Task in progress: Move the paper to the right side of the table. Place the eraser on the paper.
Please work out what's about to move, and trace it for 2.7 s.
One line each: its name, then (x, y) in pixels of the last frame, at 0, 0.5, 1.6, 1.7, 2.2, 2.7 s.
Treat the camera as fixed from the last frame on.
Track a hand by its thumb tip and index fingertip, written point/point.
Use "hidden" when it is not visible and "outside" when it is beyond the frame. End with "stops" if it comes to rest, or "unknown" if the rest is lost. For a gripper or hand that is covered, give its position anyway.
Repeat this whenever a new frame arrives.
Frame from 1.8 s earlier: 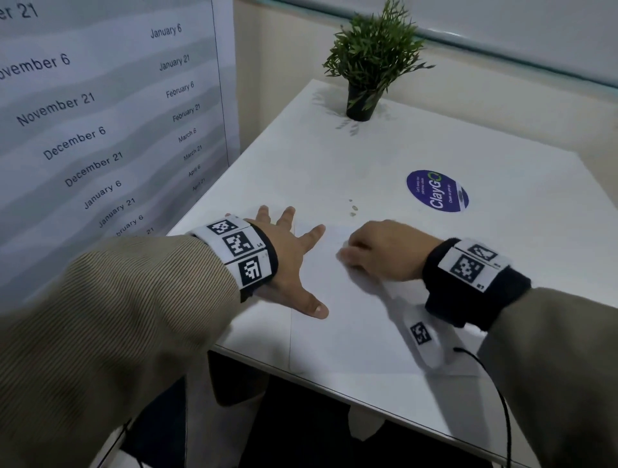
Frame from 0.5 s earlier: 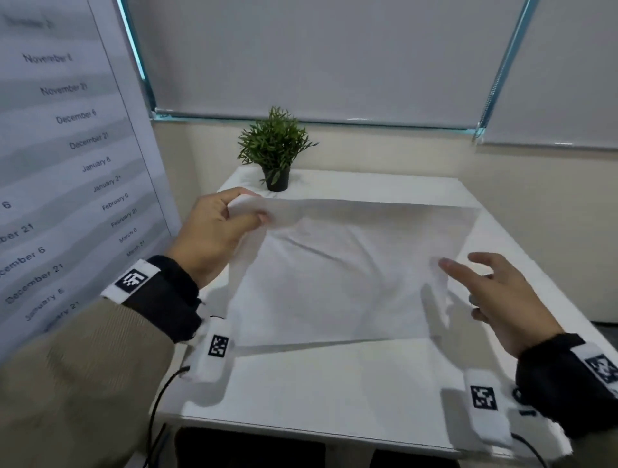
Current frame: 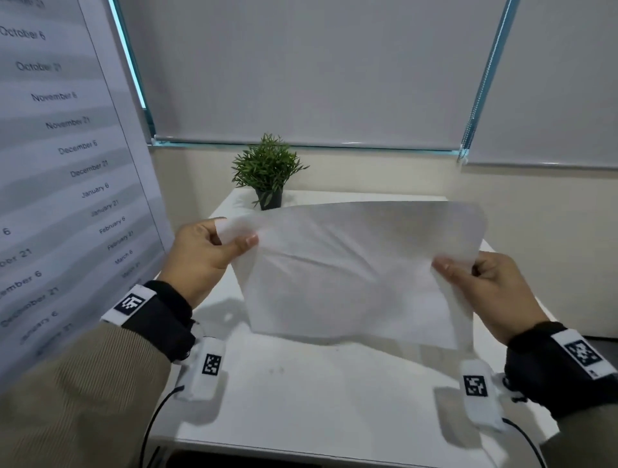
white sheet of paper: (355, 270) (359, 268) (566, 364) stops
small whitish eraser: hidden hidden hidden (601, 403) (547, 392) (563, 399)
left hand: (262, 234)/(256, 230) (266, 238)/(249, 243) (544, 453)/(568, 439) (541, 450)/(571, 435) (520, 421)/(546, 406) unknown
right hand: (432, 263)/(423, 268) (439, 264)/(435, 268) outside outside (556, 397)/(574, 406) unknown

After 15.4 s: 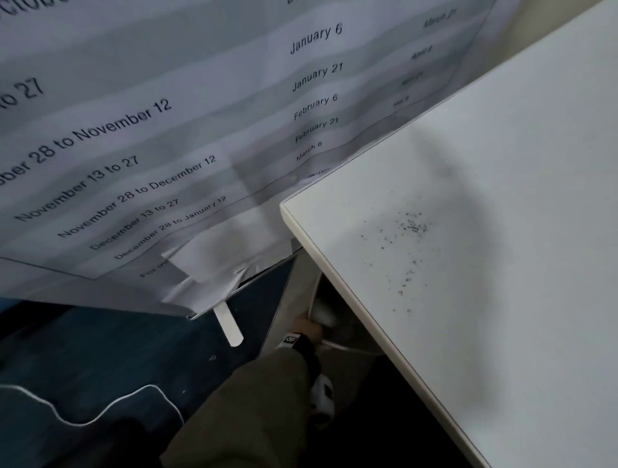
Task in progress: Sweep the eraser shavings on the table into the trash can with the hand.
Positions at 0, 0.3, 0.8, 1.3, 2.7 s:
small beige trash can: hidden hidden (295, 222) (274, 186) (252, 245)

